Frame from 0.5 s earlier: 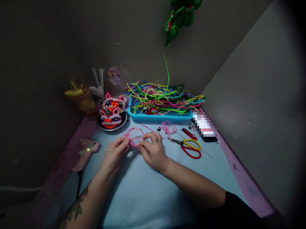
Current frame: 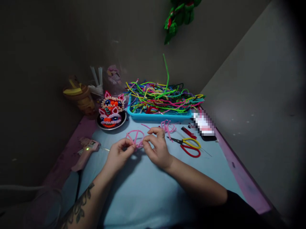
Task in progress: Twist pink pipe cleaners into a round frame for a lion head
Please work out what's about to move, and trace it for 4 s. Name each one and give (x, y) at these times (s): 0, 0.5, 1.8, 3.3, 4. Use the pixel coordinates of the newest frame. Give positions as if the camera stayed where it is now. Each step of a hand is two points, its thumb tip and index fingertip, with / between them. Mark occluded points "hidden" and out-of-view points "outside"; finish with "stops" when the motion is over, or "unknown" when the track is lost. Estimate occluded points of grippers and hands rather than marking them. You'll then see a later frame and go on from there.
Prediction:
left hand: (137, 146)/(135, 148) (136, 142)/(133, 142) (139, 146)/(137, 149) (139, 144)/(132, 135) (136, 141)/(133, 138)
right hand: (146, 142)/(143, 143) (142, 139)/(142, 138) (138, 138)/(139, 142) (141, 138)/(141, 142) (142, 138)/(142, 135)

